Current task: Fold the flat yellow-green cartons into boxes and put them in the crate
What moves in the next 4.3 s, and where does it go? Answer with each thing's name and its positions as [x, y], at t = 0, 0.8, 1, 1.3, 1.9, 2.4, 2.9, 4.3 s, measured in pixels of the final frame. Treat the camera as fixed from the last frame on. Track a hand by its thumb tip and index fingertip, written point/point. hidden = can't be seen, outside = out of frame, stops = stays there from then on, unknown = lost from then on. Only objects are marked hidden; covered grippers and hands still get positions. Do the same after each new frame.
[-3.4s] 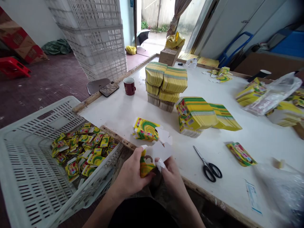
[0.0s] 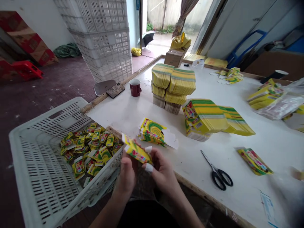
yellow-green carton: [137, 151] [154, 160] [155, 160] [154, 163] [149, 162] [153, 159] [93, 143] [89, 153]
yellow-green carton: [155, 129] [155, 129] [155, 129] [155, 129] [155, 129] [155, 129] [153, 129] [142, 156]
left hand: [129, 154]/[137, 144] [154, 171]/[149, 149] [156, 171]/[151, 150] [154, 173]/[153, 154] [148, 170]/[147, 151] [152, 168]/[149, 147] [121, 145]/[88, 136] [137, 150]/[139, 149]
right hand: [141, 165]/[143, 152] [165, 159]/[173, 139] [162, 154]/[156, 145] [154, 161]/[149, 149] [155, 168]/[149, 161] [158, 159]/[157, 144] [165, 142]/[163, 129] [150, 164]/[148, 162]

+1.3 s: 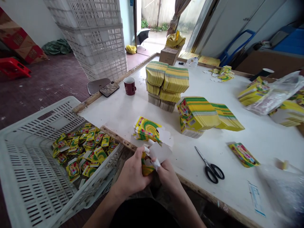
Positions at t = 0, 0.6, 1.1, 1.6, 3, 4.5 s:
yellow-green carton: [150, 161] [144, 160] [149, 157] [86, 143] [83, 153] [83, 153]
yellow-green carton: [150, 127] [150, 127] [150, 127] [149, 127] [137, 155] [148, 159]
left hand: [150, 171]/[148, 152] [143, 168]/[142, 150] [147, 166]/[144, 145] [115, 144]/[80, 137] [131, 149]/[134, 148] [141, 168]/[141, 150]
right hand: [149, 159]/[145, 148] [150, 166]/[145, 159] [153, 157]/[152, 142] [161, 140]/[159, 127] [145, 163]/[143, 161] [154, 160]/[151, 144]

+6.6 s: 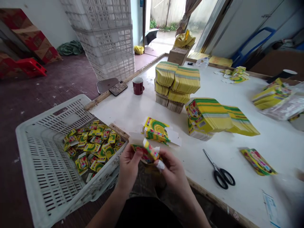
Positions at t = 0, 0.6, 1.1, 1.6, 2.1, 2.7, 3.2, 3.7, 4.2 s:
yellow-green carton: [144, 150] [157, 159] [159, 163] [151, 158] [143, 147] hidden hidden hidden hidden
yellow-green carton: [158, 127] [158, 127] [158, 127] [158, 127] [158, 127] [156, 130] [146, 151] [150, 162] [159, 159]
left hand: [141, 150]/[142, 145] [159, 172]/[154, 150] [156, 173]/[158, 154] [152, 167]/[149, 149] [144, 155]/[136, 139] [127, 150]/[133, 137] [140, 152]/[144, 145] [154, 181]/[150, 144] [156, 169]/[157, 151]
right hand: [152, 162]/[150, 154] [163, 162]/[174, 142] [158, 159]/[154, 144] [158, 164]/[151, 150] [155, 160]/[162, 138] [161, 145]/[165, 129] [148, 165]/[148, 152] [163, 163]/[151, 162] [158, 154]/[153, 145]

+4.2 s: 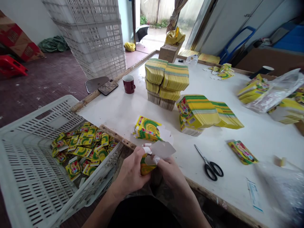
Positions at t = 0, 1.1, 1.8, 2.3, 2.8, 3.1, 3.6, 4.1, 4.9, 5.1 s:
yellow-green carton: [149, 126] [149, 126] [149, 129] [131, 151] [144, 160] [149, 157] [151, 161] [143, 157] hidden hidden
left hand: [148, 169]/[149, 151] [144, 168]/[144, 145] [116, 150]/[124, 138] [116, 156]/[135, 144] [128, 173]/[129, 136] [149, 166]/[142, 144] [147, 168]/[147, 147] [143, 165]/[139, 148] [106, 140]/[122, 138] [116, 146]/[127, 138]
right hand: [150, 154]/[145, 145] [146, 168]/[147, 145] [156, 144]/[158, 128] [134, 167]/[136, 150] [154, 162]/[144, 164] [155, 157]/[163, 136] [148, 165]/[143, 148] [148, 164]/[142, 153] [158, 137]/[157, 126] [152, 146]/[153, 129]

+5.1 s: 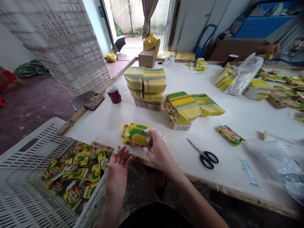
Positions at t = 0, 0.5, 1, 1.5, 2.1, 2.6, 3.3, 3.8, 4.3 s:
yellow-green carton: [136, 135] [125, 160] [135, 170] [145, 165] [136, 163] [139, 164] hidden hidden hidden
yellow-green carton: hidden [141, 132] [141, 132] [141, 132] [141, 132] [141, 132] [138, 133] [123, 162] [135, 169]
left hand: [106, 161]/[119, 149] [113, 165]/[125, 153] [137, 188]/[132, 152] [146, 173]/[140, 158] [141, 169]/[132, 154] [142, 173]/[135, 154] [105, 168]/[123, 148] [122, 169]/[125, 156] [133, 180]/[128, 150]
right hand: [146, 151]/[143, 134] [133, 172]/[132, 162] [145, 172]/[136, 175] [144, 162]/[140, 152] [144, 166]/[135, 152] [144, 172]/[142, 150] [146, 148]/[147, 130] [132, 177]/[132, 163] [149, 165]/[139, 170]

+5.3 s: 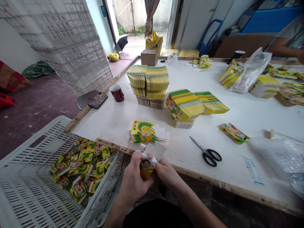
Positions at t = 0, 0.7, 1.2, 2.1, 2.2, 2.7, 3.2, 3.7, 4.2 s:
yellow-green carton: [149, 163] [144, 163] [98, 153] hidden hidden hidden hidden hidden hidden
yellow-green carton: [144, 129] [144, 129] [145, 129] [134, 155] [136, 155] [141, 165] [152, 164] [145, 159] [139, 161]
left hand: [152, 174]/[146, 156] [147, 171]/[142, 153] [102, 161]/[113, 148] [130, 158]/[132, 149] [133, 156]/[133, 151] [148, 178]/[146, 160] [151, 175]/[146, 155] [145, 166]/[138, 149] [144, 171]/[138, 153]
right hand: [146, 157]/[139, 152] [153, 166]/[144, 165] [152, 143]/[152, 130] [140, 166]/[139, 155] [145, 161]/[142, 157] [149, 169]/[137, 172] [144, 160]/[139, 149] [151, 159]/[141, 145] [149, 165]/[141, 163]

